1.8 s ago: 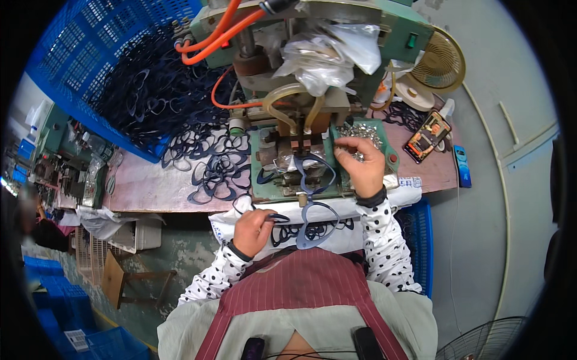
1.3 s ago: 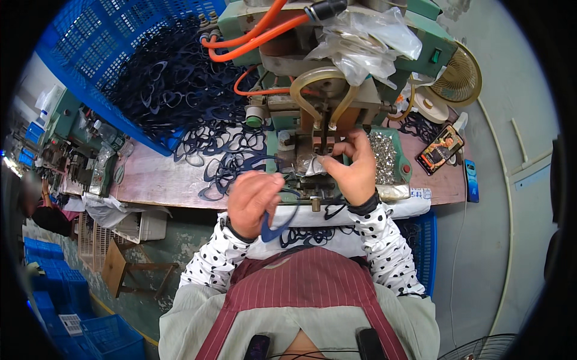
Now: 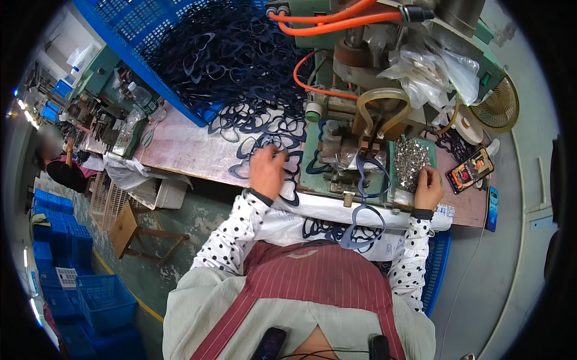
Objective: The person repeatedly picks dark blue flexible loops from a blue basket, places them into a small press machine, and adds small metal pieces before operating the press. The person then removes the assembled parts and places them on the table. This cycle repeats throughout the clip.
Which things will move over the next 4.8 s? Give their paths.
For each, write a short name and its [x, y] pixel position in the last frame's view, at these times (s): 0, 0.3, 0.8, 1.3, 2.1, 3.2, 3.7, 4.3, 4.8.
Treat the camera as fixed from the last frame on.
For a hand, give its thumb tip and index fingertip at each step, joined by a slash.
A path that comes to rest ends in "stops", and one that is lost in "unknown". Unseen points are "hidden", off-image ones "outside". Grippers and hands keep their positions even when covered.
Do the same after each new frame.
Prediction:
dark blue heart-shaped glasses frame: hidden [262, 152] [256, 140] [269, 176] [367, 200] [360, 202] [360, 202] hidden hidden
tangled dark blue glasses frames: hidden hidden [262, 159] [296, 196] [365, 221] [354, 193] [356, 189] [341, 217] [363, 198]
left hand: [281, 164]/[287, 155] [257, 145]/[262, 138] [250, 138]/[250, 129] [276, 178]/[284, 163] [358, 216]/[381, 212] [346, 203]/[353, 191] [348, 198]/[350, 190] [342, 208]/[345, 210] [365, 181]/[369, 187]
right hand: [423, 170]/[425, 168] [422, 170]/[424, 168] [399, 160]/[399, 152] [367, 155]/[384, 139] [417, 173]/[425, 165] [414, 169]/[416, 165] [375, 164]/[383, 147] [365, 154]/[383, 134] [413, 162]/[420, 150]

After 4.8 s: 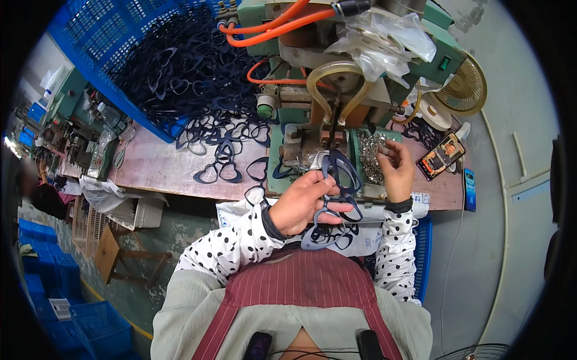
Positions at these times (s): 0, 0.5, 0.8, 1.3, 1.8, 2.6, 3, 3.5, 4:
dark blue heart-shaped glasses frame: [258, 183] [258, 183] [258, 183] [258, 183] [258, 183] [258, 183] [257, 183] [247, 157] [314, 185]
left hand: [330, 179]/[335, 185] [326, 184]/[334, 175] [325, 185]/[331, 176] [328, 200]/[325, 188] [330, 194]/[333, 181] [328, 193]/[331, 188] [264, 183]/[263, 177] [249, 168]/[250, 159] [311, 180]/[320, 165]
right hand: [378, 154]/[384, 142] [343, 188]/[348, 183] [336, 180]/[334, 167] [352, 187]/[343, 178] [371, 164]/[371, 152] [385, 163]/[387, 164] [387, 163]/[389, 161] [382, 159]/[383, 156] [351, 154]/[348, 145]

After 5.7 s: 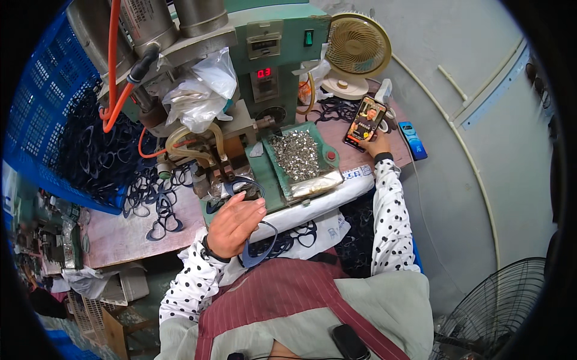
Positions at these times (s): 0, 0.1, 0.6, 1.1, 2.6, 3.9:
dark blue heart-shaped glasses frame: hidden hidden hidden hidden [134, 193] [257, 217]
left hand: [256, 224]/[265, 207] [256, 225]/[265, 209] [236, 233]/[229, 224] [173, 176]/[172, 160] [142, 188]/[140, 184] [256, 222]/[266, 209]
right hand: [361, 143]/[372, 132] [366, 131]/[372, 132] [311, 163]/[313, 151] [311, 155]/[315, 154] [304, 153]/[302, 148] [322, 158]/[325, 150]

